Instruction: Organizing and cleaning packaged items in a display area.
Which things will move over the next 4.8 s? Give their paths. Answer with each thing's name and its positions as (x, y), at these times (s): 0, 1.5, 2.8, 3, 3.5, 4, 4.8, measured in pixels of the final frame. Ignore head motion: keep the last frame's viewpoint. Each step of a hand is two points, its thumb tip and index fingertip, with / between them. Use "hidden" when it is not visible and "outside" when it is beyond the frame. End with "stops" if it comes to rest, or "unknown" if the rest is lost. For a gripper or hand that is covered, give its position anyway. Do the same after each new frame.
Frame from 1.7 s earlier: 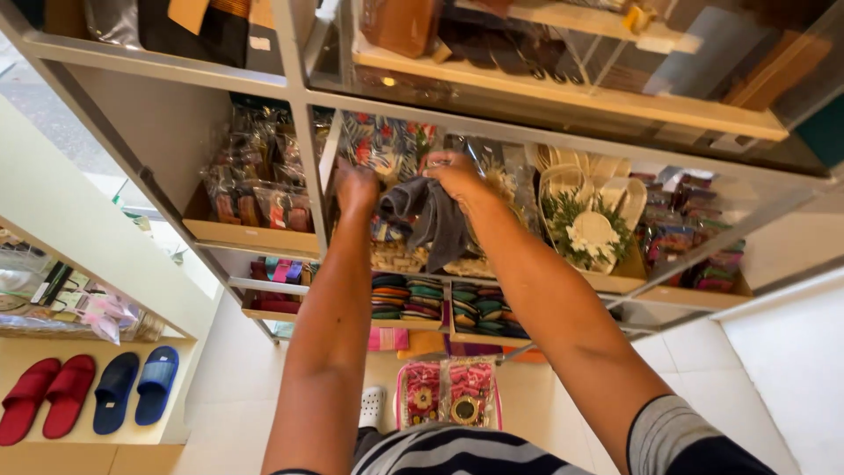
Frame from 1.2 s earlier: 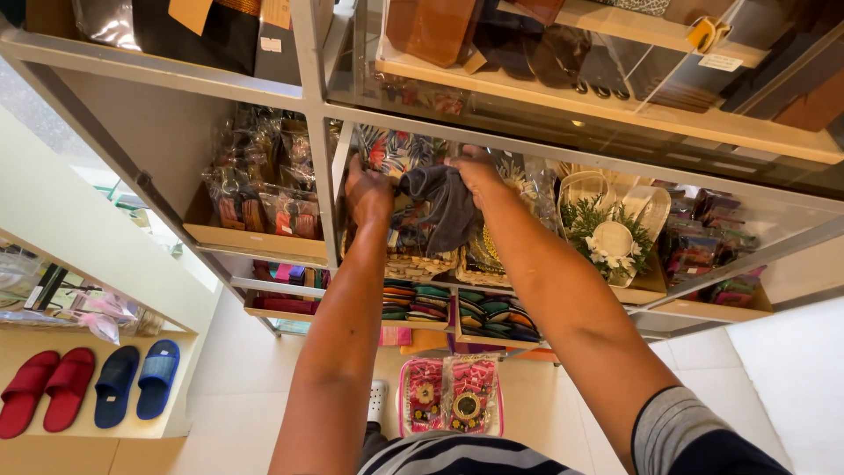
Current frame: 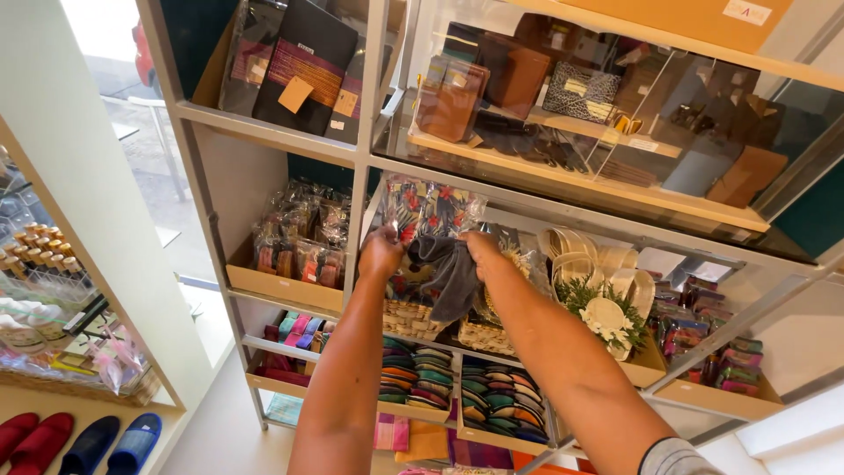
dark gray cloth: (448, 274) (452, 304) (499, 349) (511, 386) outside outside outside
blue leaf-print packets: (425, 231) (429, 259) (444, 295) (480, 328) (549, 427) outside outside
left hand: (403, 241)/(389, 233) (389, 275)/(392, 266) (391, 283)/(396, 272) (433, 317)/(431, 291) (486, 390)/(497, 376) outside outside
right hand: (460, 233)/(454, 239) (463, 266)/(460, 261) (497, 292)/(494, 280) (512, 333)/(509, 318) (546, 446)/(544, 437) outside outside

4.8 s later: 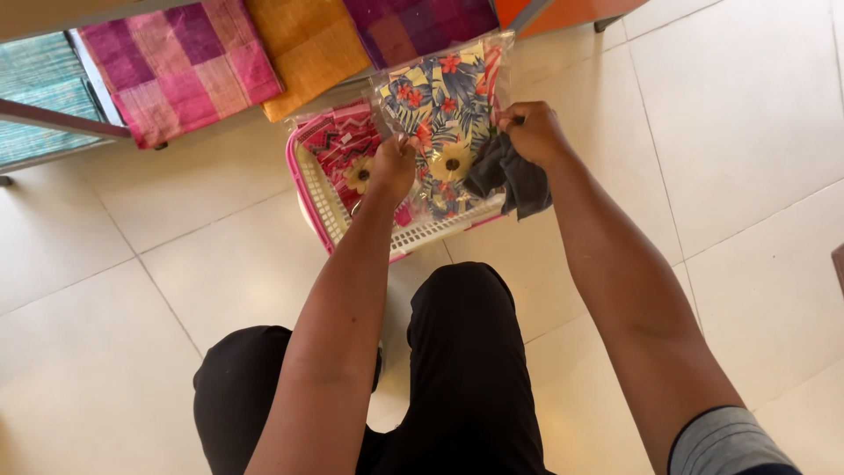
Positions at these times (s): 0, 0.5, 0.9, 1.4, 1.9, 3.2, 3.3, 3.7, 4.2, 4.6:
dark gray cloth: (510, 174) (493, 172) (479, 182) (471, 188) (425, 190) hidden hidden hidden hidden hidden
blue leaf-print packets: (444, 129) (436, 123) (428, 126) (421, 129) (420, 161) stops
left hand: (415, 139)/(410, 149) (404, 143)/(404, 141) (400, 144)/(396, 146) (383, 140)/(384, 139) (364, 135)/(361, 148) unknown
right hand: (503, 120)/(502, 119) (492, 122)/(493, 122) (489, 128)/(486, 133) (482, 138)/(486, 135) (425, 132)/(430, 128) unknown

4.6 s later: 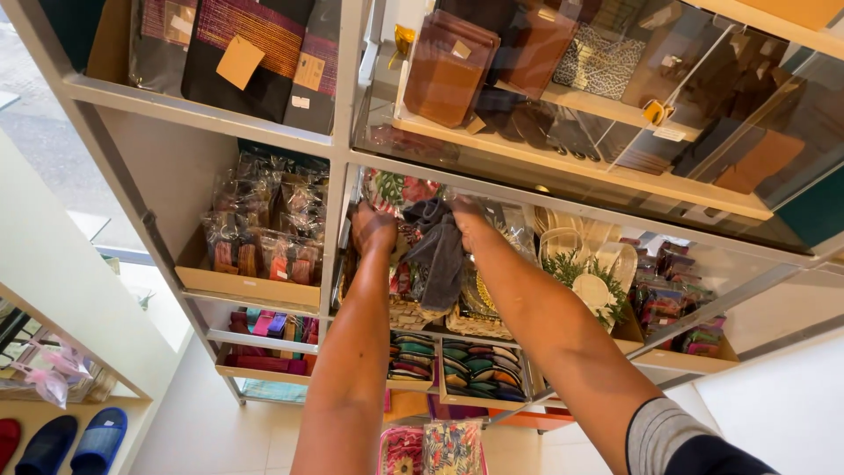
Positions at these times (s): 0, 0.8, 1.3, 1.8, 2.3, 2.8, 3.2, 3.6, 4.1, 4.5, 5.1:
dark gray cloth: (435, 251) (440, 234) (442, 256) (454, 283) (465, 293) (493, 323) (512, 392) outside outside outside outside
hibiscus and green monstera-print packets: (402, 215) (400, 218) (406, 228) (411, 263) (432, 281) (465, 310) (531, 369) outside outside (555, 469) outside
left hand: (382, 213)/(366, 204) (387, 220)/(359, 204) (384, 222)/(361, 200) (377, 236)/(367, 215) (402, 263)/(386, 259) (410, 284)/(418, 274) (452, 339)/(463, 322) (528, 433)/(548, 409) (560, 468)/(589, 461) outside (477, 462)/(464, 470)
right hand: (452, 196)/(443, 200) (454, 179)/(461, 177) (452, 204)/(451, 205) (467, 233)/(464, 226) (482, 246)/(480, 238) (501, 270)/(503, 253) (494, 338)/(491, 323) (538, 403)/(533, 389) (596, 466)/(594, 462) outside outside

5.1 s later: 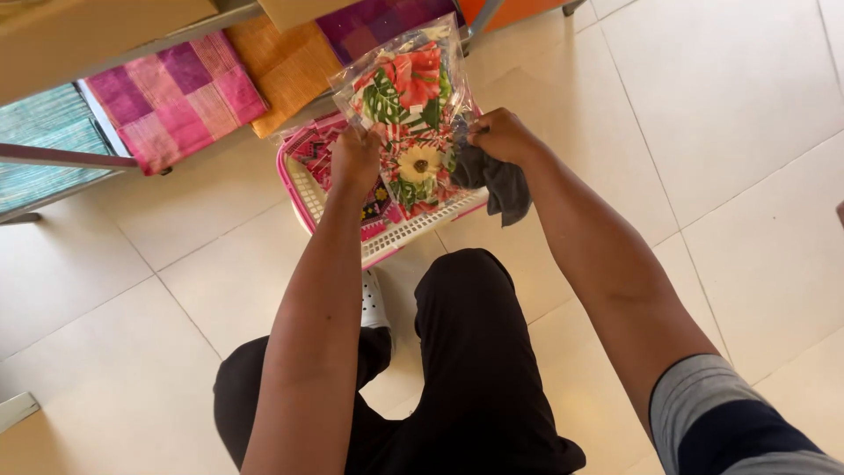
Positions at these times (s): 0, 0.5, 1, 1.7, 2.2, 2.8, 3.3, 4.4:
dark gray cloth: (493, 178) (488, 180) (493, 192) (478, 217) (368, 311) hidden hidden hidden
hibiscus and green monstera-print packets: (411, 125) (393, 126) (393, 146) outside stops
left hand: (382, 128)/(370, 150) (377, 138)/(374, 137) (380, 143)/(377, 148) (360, 159)/(360, 168) (276, 172)/(297, 192) unknown
right hand: (470, 140)/(473, 135) (474, 138)/(478, 135) (485, 146)/(491, 144) (461, 175)/(468, 165) (273, 182)/(295, 188) unknown

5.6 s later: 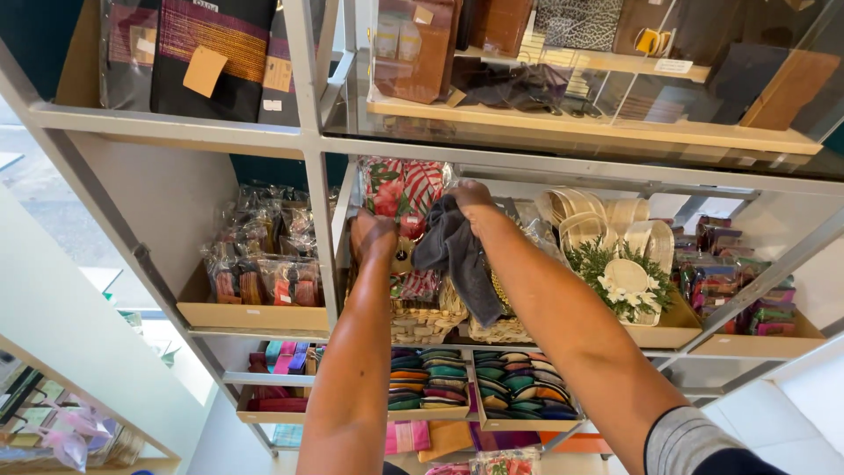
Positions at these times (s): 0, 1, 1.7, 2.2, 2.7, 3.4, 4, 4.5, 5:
dark gray cloth: (456, 253) (456, 251) (475, 259) (492, 279) (554, 351) outside outside outside outside
red striped floral packets: (405, 215) (408, 221) (410, 229) (431, 252) (494, 304) (722, 448) outside outside outside
left hand: (382, 217)/(370, 217) (385, 219)/(365, 209) (382, 226)/(368, 212) (386, 276)/(395, 258) (440, 301)/(442, 275) (663, 404)/(671, 374) outside/(633, 474) outside outside
right hand: (447, 188)/(450, 187) (448, 191)/(447, 187) (468, 209)/(467, 199) (473, 233)/(469, 219) (541, 279)/(514, 248) (756, 424)/(723, 378) outside outside outside

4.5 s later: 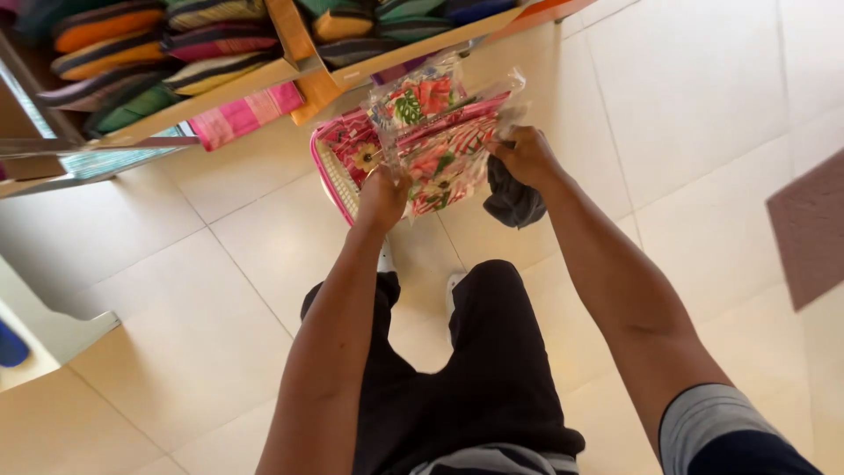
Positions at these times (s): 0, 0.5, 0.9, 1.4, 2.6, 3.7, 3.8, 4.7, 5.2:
dark gray cloth: (513, 195) (486, 146) (476, 136) (469, 141) (494, 171) hidden hidden hidden hidden
red striped floral packets: (451, 152) (419, 113) (411, 104) (416, 94) hidden hidden hidden hidden hidden
left hand: (410, 179)/(407, 178) (398, 124)/(390, 137) (392, 119)/(387, 114) (395, 112)/(391, 106) (341, 141)/(343, 146) unknown
right hand: (488, 145)/(503, 148) (459, 106)/(461, 97) (456, 93)/(459, 88) (453, 96)/(453, 89) (467, 123)/(481, 103) unknown

